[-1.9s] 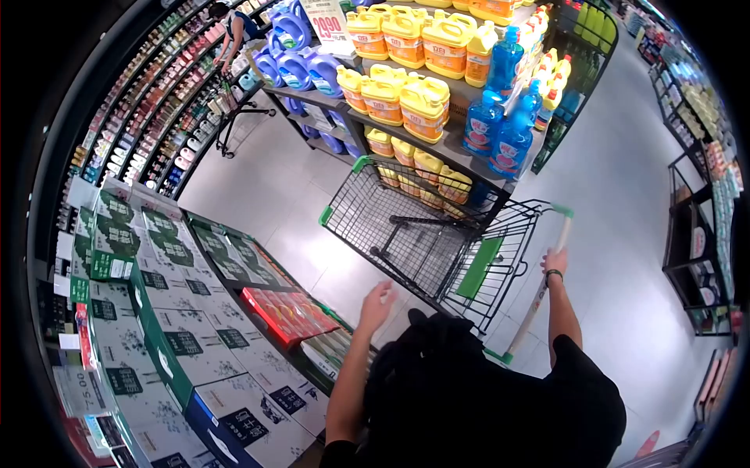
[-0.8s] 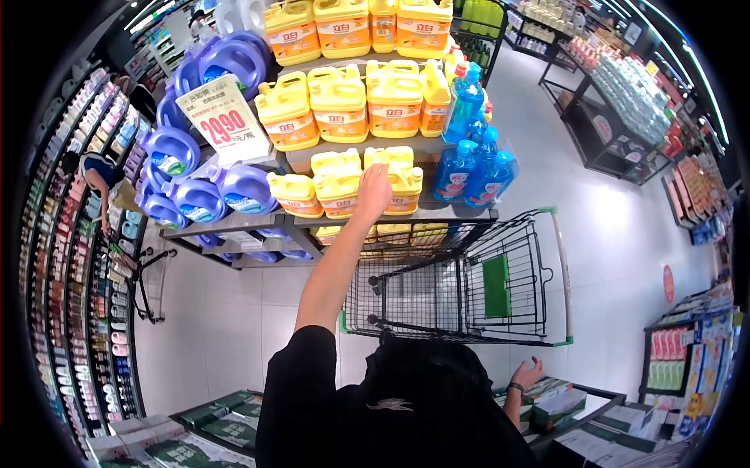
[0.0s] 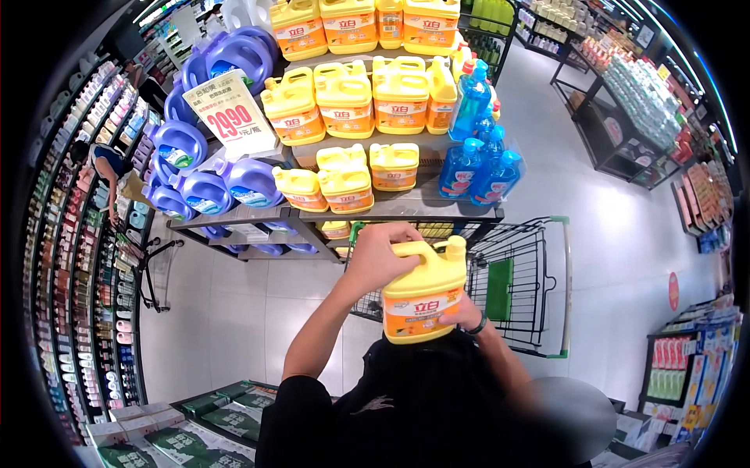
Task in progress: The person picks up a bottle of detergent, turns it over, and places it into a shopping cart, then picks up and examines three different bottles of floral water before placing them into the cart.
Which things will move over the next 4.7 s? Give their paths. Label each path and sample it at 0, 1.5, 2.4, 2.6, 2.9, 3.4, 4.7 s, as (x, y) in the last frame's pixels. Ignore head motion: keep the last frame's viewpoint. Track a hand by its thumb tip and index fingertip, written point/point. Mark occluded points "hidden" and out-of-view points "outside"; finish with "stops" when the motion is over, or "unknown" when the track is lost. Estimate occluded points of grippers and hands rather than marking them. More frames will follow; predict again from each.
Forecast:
yellow detergent jug with orange label: (423, 292) (456, 286) (462, 277) (469, 272) (471, 271) (472, 272) (436, 284)
left hand: (416, 259)/(418, 246) (417, 266)/(441, 266) (422, 271)/(426, 250) (435, 286)/(425, 252) (465, 322)/(433, 259) (462, 326)/(436, 257) (401, 285)/(430, 278)
right hand: (436, 322)/(425, 288) (494, 287)/(470, 282) (503, 275)/(477, 272) (511, 270)/(482, 265) (514, 268)/(486, 263) (515, 270)/(488, 263) (472, 322)/(463, 301)

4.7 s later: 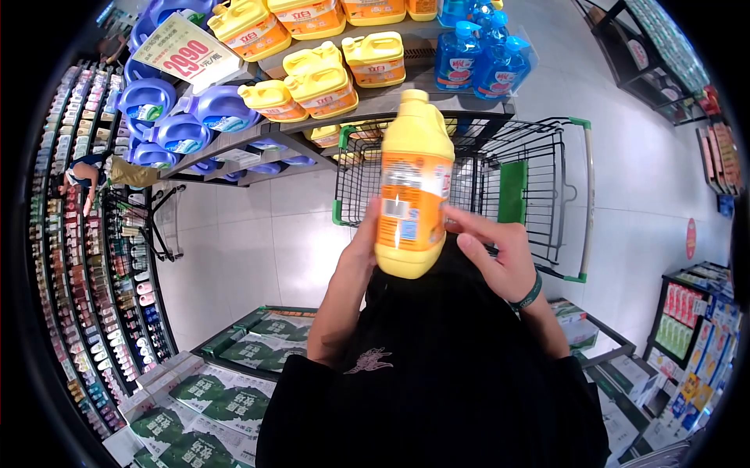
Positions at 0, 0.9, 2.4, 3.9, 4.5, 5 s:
yellow detergent jug with orange label: (414, 187) (421, 196) (485, 170) stops
left hand: (369, 191)/(416, 179) (381, 199)/(428, 186) (417, 274)/(405, 256) (431, 274)/(418, 256) (440, 265)/(429, 246) (444, 264)/(435, 241)
right hand: (462, 239)/(450, 210) (479, 215)/(472, 188) (475, 174)/(491, 173) (550, 200)/(559, 191) (531, 203)/(540, 198) (495, 210)/(508, 195)

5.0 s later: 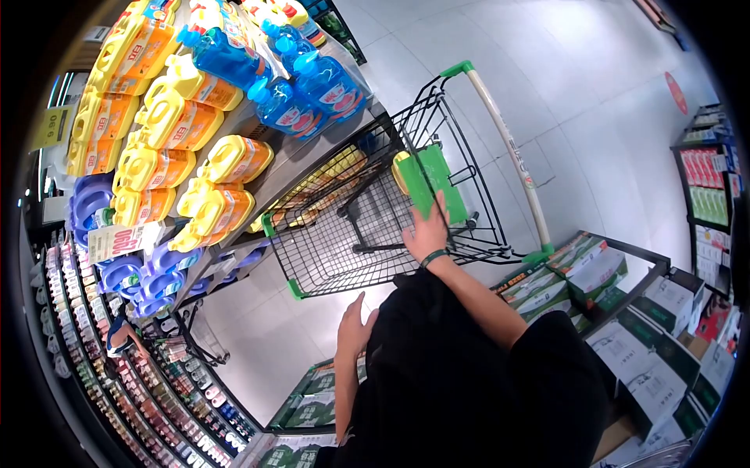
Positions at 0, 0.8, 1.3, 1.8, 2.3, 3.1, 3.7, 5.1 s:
wire shopping cart with green trim: (396, 205) (385, 210) (381, 213) (404, 210) (458, 213) (541, 178) (555, 132) (465, 30)
left hand: (376, 312)/(362, 293) (380, 325)/(367, 307) (380, 314)/(370, 294) (397, 325)/(385, 308) (442, 303)/(431, 284) (488, 287)/(479, 268) (523, 259)/(515, 240) (520, 88)/(513, 94)
right hand: (407, 230)/(414, 205) (380, 293)/(373, 284) (524, 237)/(533, 212) (551, 243)/(560, 217) (598, 244)/(607, 223) (635, 247)/(647, 238) (612, 227)/(621, 223) (575, 106)/(558, 81)

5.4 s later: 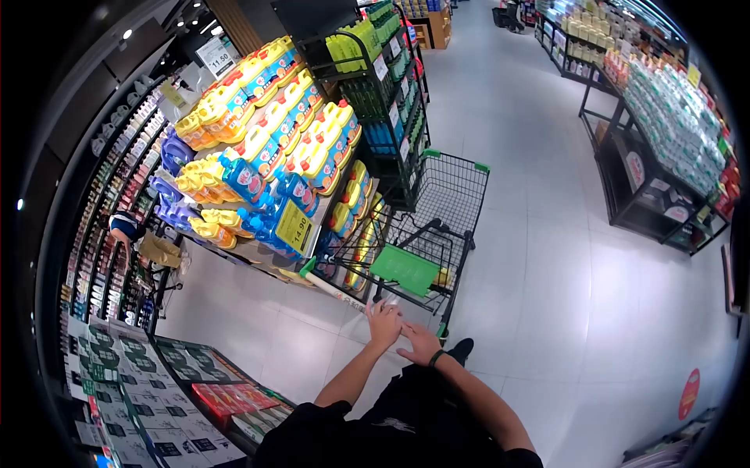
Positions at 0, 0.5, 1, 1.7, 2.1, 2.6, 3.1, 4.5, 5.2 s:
wire shopping cart with green trim: (417, 240) (420, 202) (446, 169) (476, 160) (484, 151) (479, 138) (471, 122) (447, 110) (442, 109)
left hand: (398, 317)/(398, 316) (420, 284)/(422, 287) (453, 237)/(450, 237) (477, 217)/(472, 219) (489, 205)/(481, 210) (486, 181)/(483, 185) (476, 157)/(467, 156) (461, 146)/(461, 152) (458, 144)/(460, 150)
right hand: (398, 353)/(401, 324) (443, 307)/(425, 304) (483, 238)/(475, 234) (594, 204)/(593, 205) (537, 160)/(532, 162) (521, 134)/(520, 138) (509, 123)/(499, 119) (449, 89)/(441, 87) (376, 43)/(369, 33)

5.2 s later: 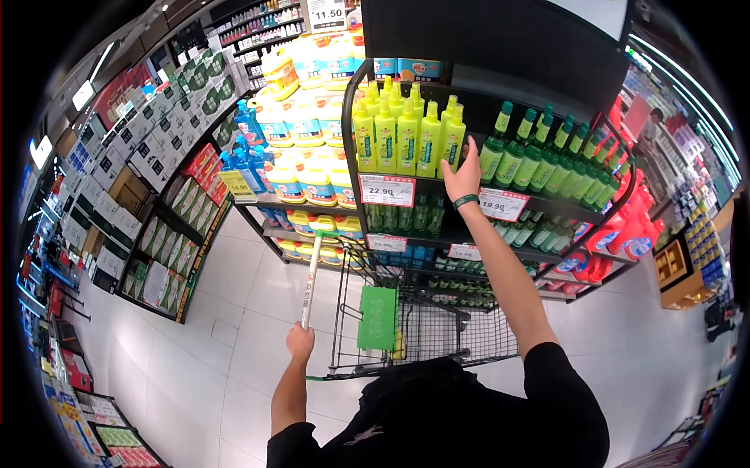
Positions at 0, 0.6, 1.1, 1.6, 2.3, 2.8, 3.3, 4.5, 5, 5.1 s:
lime-green floral water spray bottle: (452, 143) (451, 145) (490, 176) (443, 255) (423, 278) (423, 280) (421, 283) (427, 292) (417, 295) (415, 296)
right hand: (444, 162)/(470, 138) (442, 166)/(459, 149) (465, 193)/(482, 172) (444, 272)/(438, 253) (435, 293)/(416, 276) (446, 290)/(416, 277) (439, 295)/(414, 280) (425, 310)/(420, 287) (411, 316)/(411, 293) (407, 317)/(409, 296)

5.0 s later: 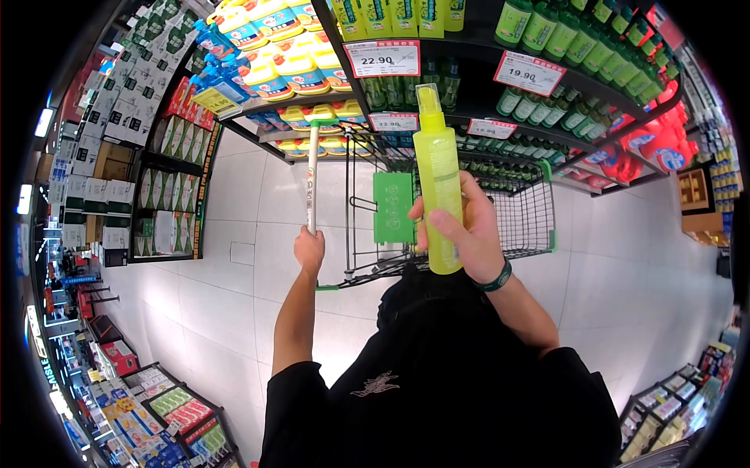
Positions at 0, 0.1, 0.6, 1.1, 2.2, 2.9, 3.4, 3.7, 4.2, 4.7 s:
wire shopping cart with green trim: (434, 212) (433, 211) (434, 210) (434, 210) (412, 208) (417, 208) (417, 207) (414, 207) stops
lime-green floral water spray bottle: (438, 183) (435, 183) (434, 183) (431, 183) (397, 221) (403, 213) (402, 212) (404, 214) (389, 215) (397, 209)
right hand: (432, 212)/(430, 180) (426, 214)/(427, 183) (434, 222)/(427, 174) (433, 214)/(427, 173) (388, 221)/(386, 209) (398, 223)/(396, 214) (404, 222)/(400, 216) (404, 227)/(397, 208) (393, 225)/(379, 220) (395, 213)/(391, 202)

